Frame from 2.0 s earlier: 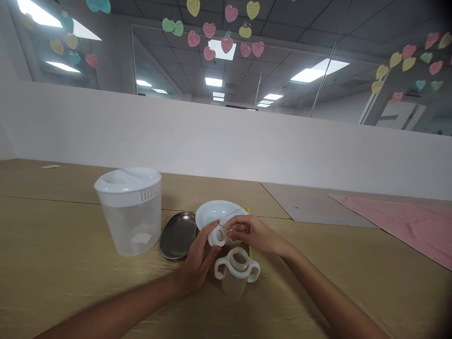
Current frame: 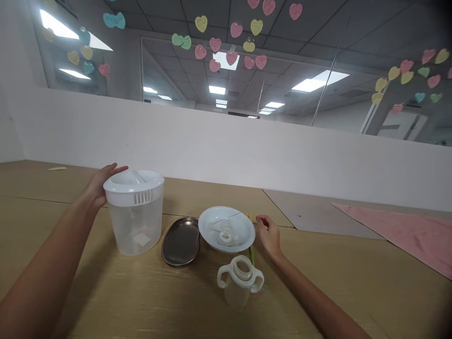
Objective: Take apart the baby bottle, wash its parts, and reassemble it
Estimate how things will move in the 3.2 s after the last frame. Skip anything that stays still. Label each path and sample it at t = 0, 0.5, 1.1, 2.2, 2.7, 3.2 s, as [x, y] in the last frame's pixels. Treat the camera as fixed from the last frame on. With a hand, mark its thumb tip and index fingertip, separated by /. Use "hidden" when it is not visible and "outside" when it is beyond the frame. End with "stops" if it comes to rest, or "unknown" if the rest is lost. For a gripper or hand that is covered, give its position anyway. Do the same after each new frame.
translucent pitcher with white lid: [140, 213] [141, 212] [168, 204] hidden hidden [148, 207]
right hand: [260, 218]/[255, 218] [263, 226]/[257, 228] [261, 228]/[256, 228] stops

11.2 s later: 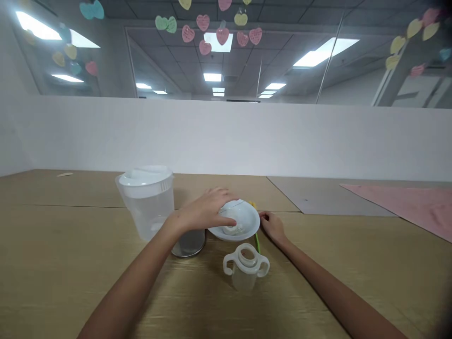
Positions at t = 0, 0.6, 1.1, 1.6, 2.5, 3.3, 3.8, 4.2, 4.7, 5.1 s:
clear straw with white weight: hidden hidden hidden [227, 204] [224, 208] [176, 227] [175, 232] stops
clear bottle cap: hidden [232, 218] [232, 218] [232, 218] [232, 218] [232, 218] [232, 218] [231, 218] [229, 203] [233, 200]
yellow sponge brush with green handle: [257, 235] [257, 235] [260, 232] [266, 215] [258, 204] [257, 205] [256, 205] [256, 206] [254, 208] [249, 212]
left hand: [237, 221]/[241, 201] [225, 213]/[223, 218] [223, 216]/[225, 218] [230, 196]/[233, 198] [232, 199]/[228, 194] [185, 214]/[192, 212] [200, 208]/[203, 207] [233, 227]/[232, 220] [230, 208]/[234, 192] [233, 205]/[242, 189]
right hand: [263, 219]/[258, 218] [257, 221]/[258, 228] [258, 221]/[257, 224] [267, 210]/[263, 214] [262, 213]/[259, 203] [263, 212]/[259, 211] [262, 212]/[258, 211] [262, 213]/[258, 211] [259, 215]/[255, 212] [257, 219]/[252, 214]

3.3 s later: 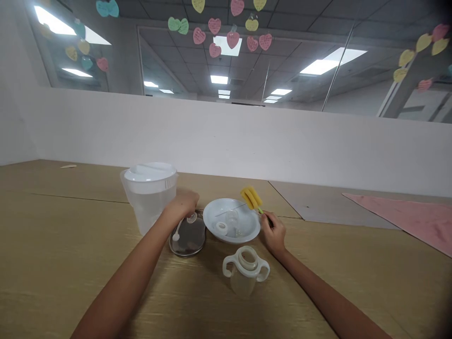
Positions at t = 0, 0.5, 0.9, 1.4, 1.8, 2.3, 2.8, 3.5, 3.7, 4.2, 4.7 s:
clear silicone nipple: [235, 232] [235, 232] [235, 232] [235, 232] [235, 232] [235, 232] [235, 232] [235, 232] [236, 229] [231, 206] [232, 204]
clear bottle cap: [231, 219] [231, 219] [232, 219] [232, 204] [236, 202] [233, 203] [196, 205] [196, 217] [197, 221] stops
yellow sponge brush with green handle: [258, 208] [258, 209] [257, 209] [256, 211] [251, 215] [250, 215] [254, 208] [256, 204] [262, 199] [255, 210] [252, 208]
left hand: [187, 213]/[194, 211] [201, 208]/[205, 207] [234, 229]/[232, 222] [231, 209]/[237, 194] [235, 207]/[246, 191] [245, 204]/[231, 205] [194, 205]/[200, 197] [208, 208]/[212, 205] [231, 227]/[239, 225] [233, 209]/[236, 208] [230, 196]/[233, 196]
right hand: [264, 216]/[260, 215] [263, 216]/[259, 215] [263, 216]/[259, 215] [260, 219]/[256, 216] [258, 223]/[253, 217] [258, 223]/[252, 217] [267, 219]/[260, 215] [264, 219]/[261, 211] [265, 218]/[265, 208] [260, 220]/[257, 221] [259, 218]/[257, 220]

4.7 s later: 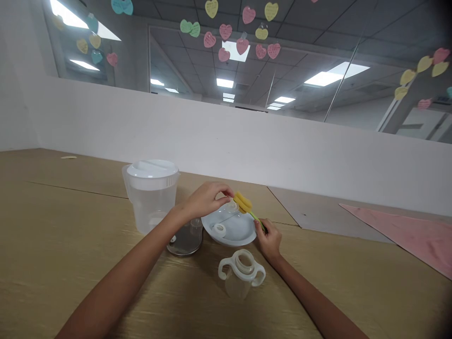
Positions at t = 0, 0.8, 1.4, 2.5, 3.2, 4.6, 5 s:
baby bottle body with white handles: [241, 275] [241, 275] [241, 275] [241, 275] [241, 275] [250, 264] [220, 194]
white screw collar ring: [220, 230] [220, 230] [220, 230] [222, 191] [190, 230] stops
clear silicone nipple: [232, 206] [186, 229] [188, 233] [188, 233] hidden hidden hidden
yellow sponge brush with green handle: [250, 212] [252, 211] [251, 211] [251, 214] [251, 214] [255, 207] [269, 183]
left hand: [231, 198]/[233, 198] [187, 221]/[192, 223] [212, 217]/[213, 220] [220, 194]/[218, 198] [190, 230]/[190, 228] [252, 284]/[261, 250] [229, 207]/[229, 187]
right hand: [257, 223]/[254, 224] [259, 222]/[255, 225] [258, 222]/[255, 226] [257, 224]/[255, 226] [257, 224]/[255, 227] [263, 219]/[261, 218] [277, 201]/[273, 200]

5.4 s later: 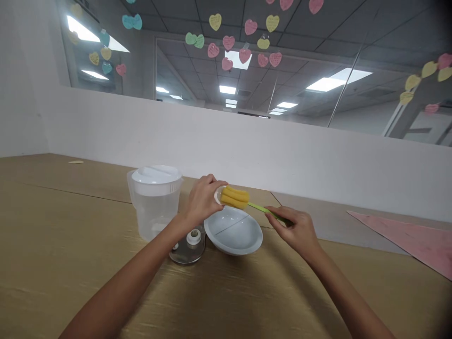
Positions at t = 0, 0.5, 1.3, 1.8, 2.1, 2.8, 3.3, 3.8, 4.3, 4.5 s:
baby bottle body with white handles: [210, 196] [214, 200] [213, 202] [238, 235] [242, 274] stops
clear straw with white weight: [177, 245] [177, 245] [177, 245] [177, 245] [177, 245] [177, 245] [177, 245] [187, 229] [235, 206] [243, 210]
yellow sponge brush with green handle: [249, 203] [245, 212] [245, 211] [268, 226] [272, 246] [276, 248] stops
thin wire straw brush: [230, 226] [230, 226] [230, 226] [230, 226] [230, 226] [230, 226] [233, 232] [243, 219] [283, 185] [278, 190]
left hand: [221, 202]/[227, 185] [220, 207]/[233, 198] [217, 202]/[227, 198] [252, 240]/[250, 210] [255, 283]/[257, 254] [213, 218]/[208, 222] unknown
right hand: [268, 215]/[264, 212] [258, 219]/[255, 217] [262, 219]/[258, 218] [279, 233]/[280, 239] [275, 250]/[275, 252] [249, 223]/[242, 219] [238, 229]/[232, 228] [242, 215]/[232, 215] [262, 196]/[256, 187] [256, 199]/[249, 191]

